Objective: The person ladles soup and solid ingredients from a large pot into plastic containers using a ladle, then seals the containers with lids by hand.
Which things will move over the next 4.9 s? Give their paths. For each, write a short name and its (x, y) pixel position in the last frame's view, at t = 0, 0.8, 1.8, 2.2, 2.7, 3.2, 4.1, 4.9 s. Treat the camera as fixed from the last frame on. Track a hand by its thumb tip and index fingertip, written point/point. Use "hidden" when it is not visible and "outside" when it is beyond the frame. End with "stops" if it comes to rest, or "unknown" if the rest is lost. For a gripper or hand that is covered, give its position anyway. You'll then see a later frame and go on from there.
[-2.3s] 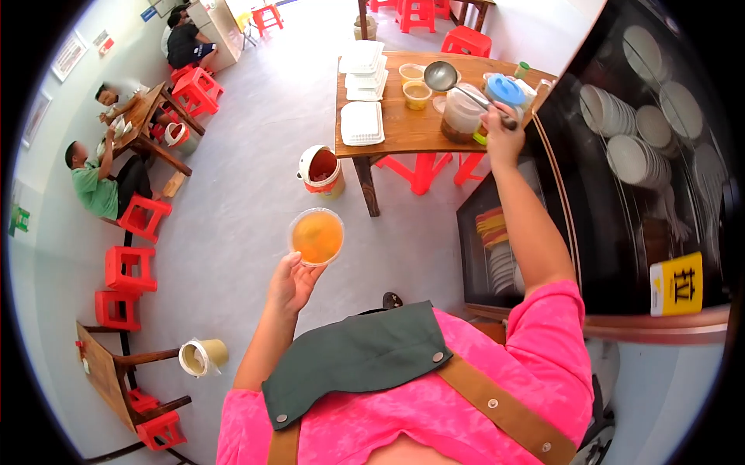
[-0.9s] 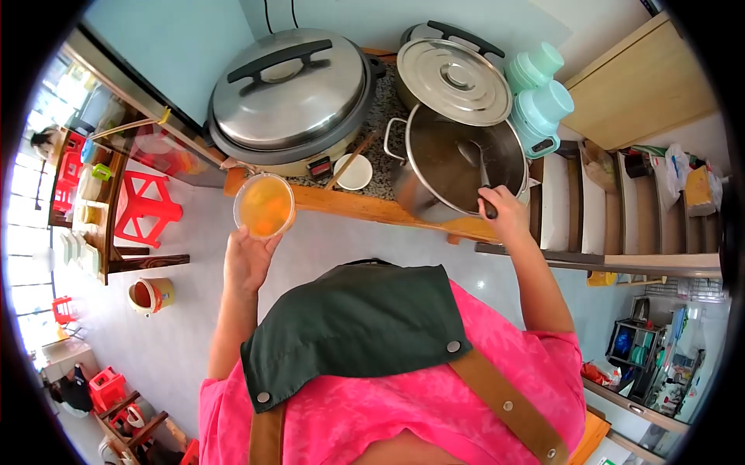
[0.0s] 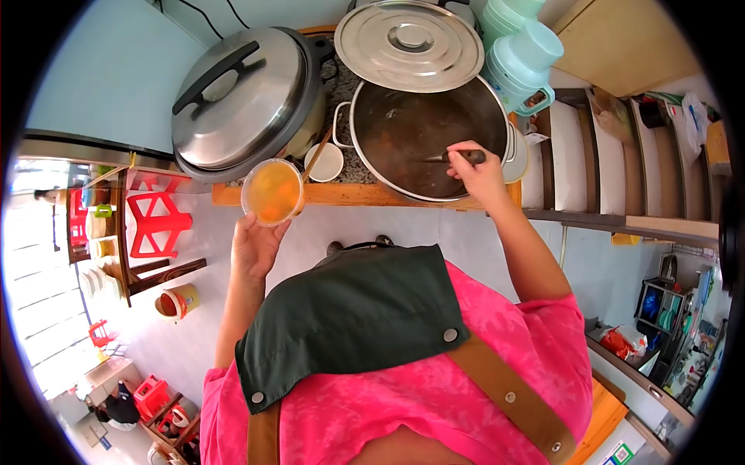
steel ladle with brown handle: (435, 158) (448, 157) (446, 158) (454, 172) (474, 174) (482, 171) (493, 162) (228, 140)
clear plastic soup container: (274, 192) (282, 183) (283, 179) (287, 180) (296, 185) (302, 189) (312, 183) (229, 214)
left hand: (251, 213)/(269, 195) (257, 201)/(276, 184) (259, 195)/(280, 178) (263, 196)/(283, 179) (270, 202)/(290, 183) (275, 206)/(298, 188) (285, 200)/(306, 185) (213, 235)/(230, 215)
right hand: (452, 154)/(451, 153) (483, 161)/(481, 157) (510, 147)/(499, 154) (481, 179)/(485, 174) (530, 162)/(522, 166) (541, 181)/(534, 172) (570, 166)/(558, 159) outside

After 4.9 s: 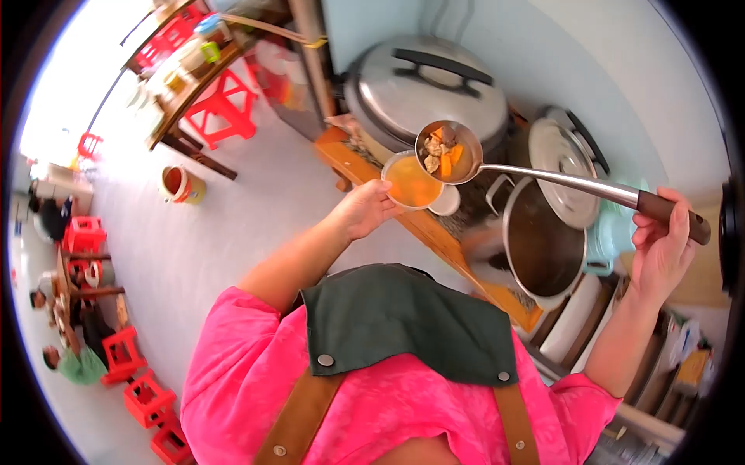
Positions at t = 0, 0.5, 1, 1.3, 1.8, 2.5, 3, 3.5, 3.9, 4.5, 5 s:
steel ladle with brown handle: (559, 179) (197, 62) (148, 36) (158, 25) (160, 36) (153, 43) (154, 43) (161, 37) (160, 38) (147, 57) (158, 37)
clear plastic soup container: (411, 181) (192, 137) (134, 109) (131, 105) (124, 111) (121, 115) stops
left hand: (385, 183)/(402, 181) (177, 147)/(190, 142) (125, 120)/(133, 118) (122, 114)/(129, 113) (115, 119)/(123, 118) (112, 123)/(122, 121) stops
right hand: (683, 205)/(661, 189) outside outside/(159, 1) (161, 1)/(166, 5) (159, 28)/(164, 26) (155, 42)/(155, 39) (156, 43)/(157, 39) (163, 30)/(166, 29) (166, 25)/(168, 24) (158, 57)/(153, 56) (169, 23)/(171, 22)

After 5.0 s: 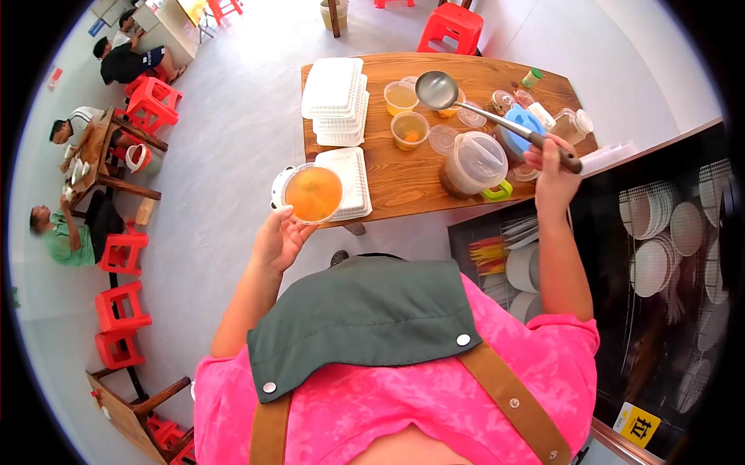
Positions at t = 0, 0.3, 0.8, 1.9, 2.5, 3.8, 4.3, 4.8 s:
steel ladle with brown handle: (495, 119) (518, 196) (493, 449) outside outside outside outside outside
clear plastic soup container: (313, 194) (334, 223) (411, 352) outside outside outside stops
left hand: (290, 209)/(301, 199) (309, 238)/(320, 224) (388, 351)/(399, 345) outside outside outside stops
right hand: (544, 145)/(543, 138) (592, 243)/(582, 232) outside outside outside outside outside outside

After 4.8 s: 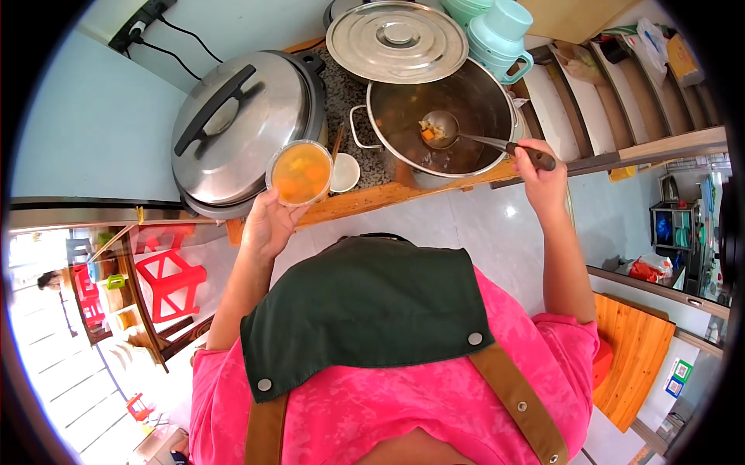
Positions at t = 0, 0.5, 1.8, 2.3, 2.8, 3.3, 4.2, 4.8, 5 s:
steel ladle with brown handle: (484, 139) (459, 156) (490, 136) (445, 112) (452, 115) (462, 142) (484, 147) (452, 96) (292, 120)
clear plastic soup container: (300, 173) (305, 174) hidden (303, 176) (291, 184) (301, 179) (308, 183) (235, 253) (196, 307)
right hand: (518, 151)/(520, 145) (473, 166)/(476, 157) (522, 137)/(520, 136) (444, 107)/(450, 110) (487, 110)/(484, 112) (491, 152)/(493, 144) (534, 155)/(531, 147) (592, 71)/(570, 59) outside

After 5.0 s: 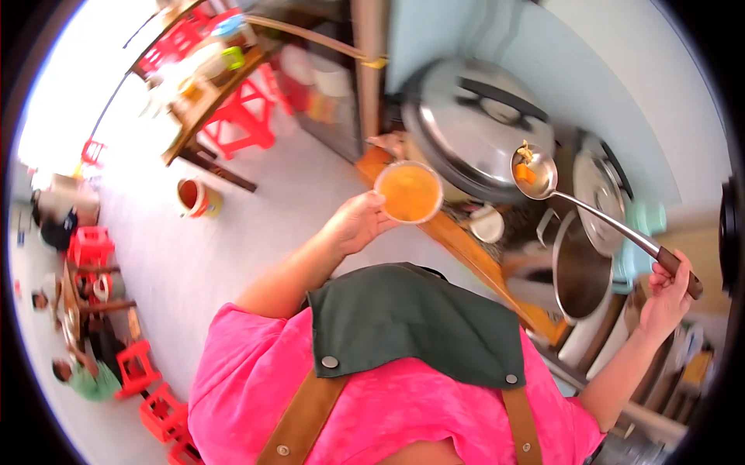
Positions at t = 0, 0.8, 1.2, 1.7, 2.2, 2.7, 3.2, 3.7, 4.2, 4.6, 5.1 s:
steel ladle with brown handle: (605, 219) (191, 37) (168, 44) (156, 62) (158, 50) (192, 27) (220, 21) (258, 69) (593, 360) (586, 336) (568, 317)
clear plastic soup container: (409, 192) (157, 191) (152, 139) (169, 98) (186, 95) (195, 98) stops
left hand: (379, 197)/(398, 192) (150, 206)/(159, 200) (145, 151)/(154, 146) (163, 108)/(169, 105) (182, 103)/(185, 102) (190, 107)/(190, 110) (189, 107)/(190, 108) (204, 115)/(205, 121) (407, 140)/(417, 129) (606, 208)/(612, 196) (605, 209)/(607, 193)
right hand: (684, 263)/(675, 250) (184, 3)/(189, 7) (158, 26)/(164, 28) (156, 59)/(151, 59) (162, 48)/(156, 48) (195, 19)/(192, 14) (218, 5)/(220, 3) (280, 37)/(275, 43) (568, 426)/(571, 414) (588, 363)/(586, 361) (569, 346)/(565, 342)

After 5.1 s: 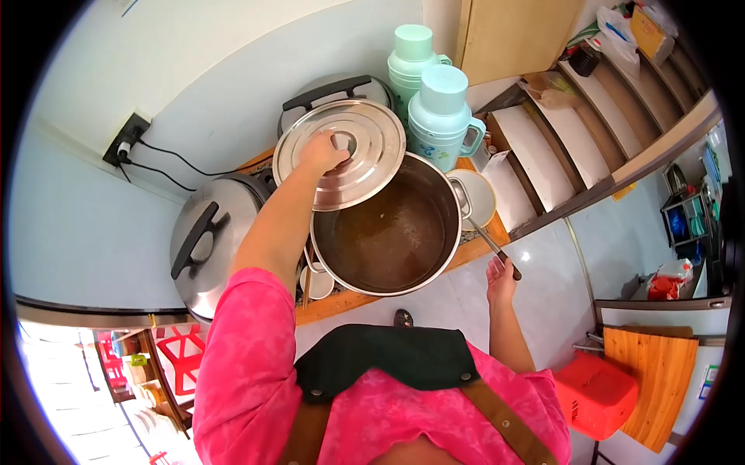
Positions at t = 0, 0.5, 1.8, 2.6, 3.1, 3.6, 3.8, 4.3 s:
round steel pot lid: (339, 153) (380, 216) hidden hidden hidden hidden hidden hidden
clear plastic container lid: hidden hidden hidden (144, 415) (146, 399) stops
left hand: (345, 154)/(332, 137) (386, 229)/(377, 197) (179, 445)/(180, 444) (147, 419)/(147, 420) (151, 402)/(150, 404) (151, 393)/(145, 388) stops
right hand: (509, 260)/(504, 257) (476, 296)/(474, 296) (150, 388)/(152, 387) (116, 389)/(115, 389) (116, 375)/(116, 375) (128, 379)/(127, 377) (139, 378)/(138, 376) (144, 376)/(141, 377)

